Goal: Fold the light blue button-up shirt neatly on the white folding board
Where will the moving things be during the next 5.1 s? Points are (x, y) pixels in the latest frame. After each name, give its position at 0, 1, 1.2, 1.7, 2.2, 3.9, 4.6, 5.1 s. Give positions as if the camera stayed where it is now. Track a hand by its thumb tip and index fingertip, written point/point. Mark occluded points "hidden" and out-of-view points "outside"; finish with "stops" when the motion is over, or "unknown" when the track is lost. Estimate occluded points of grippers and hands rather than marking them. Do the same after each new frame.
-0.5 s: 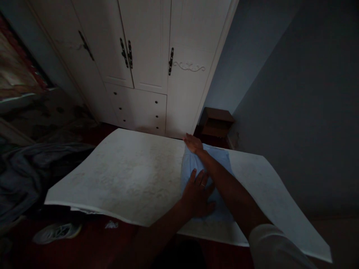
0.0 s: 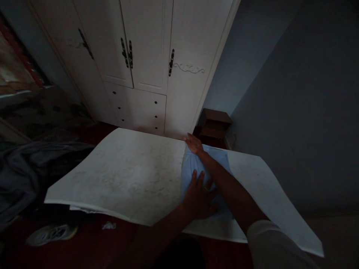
folded light blue shirt: (207, 181) (207, 181) (207, 181) (207, 181) (215, 182) (214, 179) (209, 176) (209, 176)
left hand: (221, 209)/(221, 189) (221, 223)/(219, 188) (221, 219)/(219, 189) (219, 201)/(214, 179) (218, 199)/(214, 180) (220, 209)/(213, 182) (220, 208)/(213, 182) (200, 200)/(204, 193)
right hand: (185, 138)/(187, 133) (215, 157)/(220, 150) (213, 162)/(219, 150) (230, 191)/(232, 175) (252, 207)/(247, 206) unknown

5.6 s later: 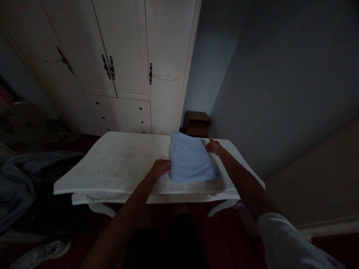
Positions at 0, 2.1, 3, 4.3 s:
folded light blue shirt: (191, 158) (227, 160) (230, 160) (230, 160)
left hand: (173, 161)/(170, 163) (217, 165)/(210, 161) (233, 189)/(231, 174) (232, 189)/(233, 177)
right hand: (209, 138)/(207, 143) (230, 142)/(231, 141) (200, 138)/(201, 133) (227, 169)/(226, 161)

